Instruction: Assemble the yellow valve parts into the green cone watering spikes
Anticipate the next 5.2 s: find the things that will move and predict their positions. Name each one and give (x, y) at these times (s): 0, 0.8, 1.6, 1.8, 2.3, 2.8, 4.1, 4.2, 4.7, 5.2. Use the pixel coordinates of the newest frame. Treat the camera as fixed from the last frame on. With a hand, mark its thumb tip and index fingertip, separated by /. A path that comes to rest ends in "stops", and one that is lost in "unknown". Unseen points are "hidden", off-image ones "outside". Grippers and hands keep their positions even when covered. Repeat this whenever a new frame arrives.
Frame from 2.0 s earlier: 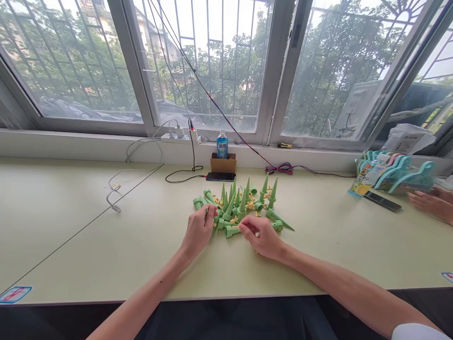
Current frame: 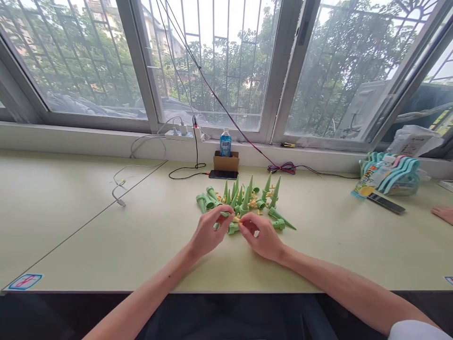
left hand: (233, 216)/(233, 215) (234, 215)/(231, 219) (233, 212)/(230, 217) (234, 214)/(231, 218) (235, 216)/(232, 220) stops
right hand: (240, 225)/(241, 227) (244, 223)/(239, 226) (248, 219)/(244, 222) (246, 220)/(242, 223) (242, 222)/(241, 222) stops

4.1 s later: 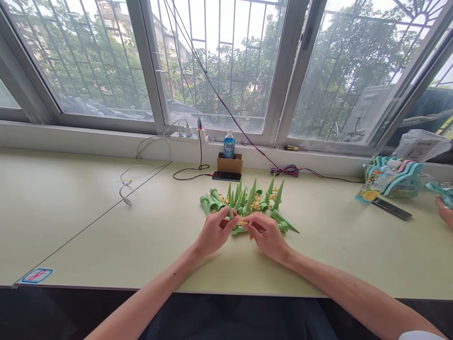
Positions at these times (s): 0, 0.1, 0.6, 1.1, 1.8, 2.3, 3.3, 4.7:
right hand: (245, 224)/(242, 226) (244, 225)/(241, 226) (243, 223)/(246, 235) (243, 224)/(244, 232) (243, 225)/(242, 228) (242, 226)/(242, 228) (241, 227)/(241, 229) (244, 225)/(253, 241)

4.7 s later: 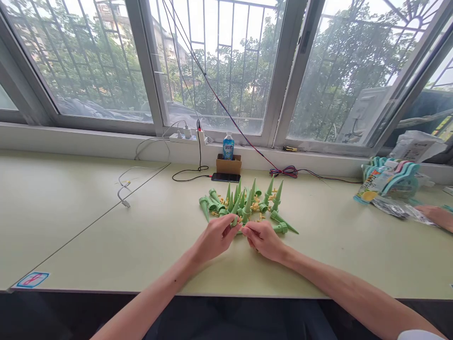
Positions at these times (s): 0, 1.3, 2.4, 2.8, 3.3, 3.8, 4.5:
green cone watering spike: (234, 222) (228, 214) (219, 212) (221, 213) (222, 217) (215, 209) (214, 211)
left hand: (238, 225)/(236, 230) (234, 216)/(229, 223) (226, 210)/(224, 218) (229, 212)/(225, 219) (232, 214)/(223, 208) (221, 209)/(220, 215) (221, 208)/(213, 202)

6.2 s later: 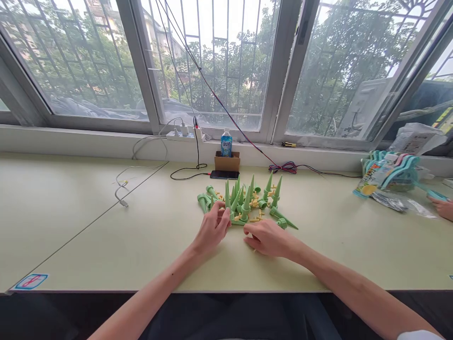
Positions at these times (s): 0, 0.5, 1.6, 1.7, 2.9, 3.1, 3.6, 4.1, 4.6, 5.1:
green cone watering spike: (228, 200) (226, 201) (234, 212) stops
left hand: (230, 209)/(229, 212) (232, 210)/(227, 215) (236, 222)/(231, 225) (237, 222)/(230, 225) (236, 221)/(229, 225) (236, 220)/(228, 225) (237, 223)/(228, 226) stops
right hand: (248, 238)/(248, 239) (253, 245)/(245, 243) (246, 233)/(245, 238) (246, 232)/(243, 235) (249, 220)/(244, 223) stops

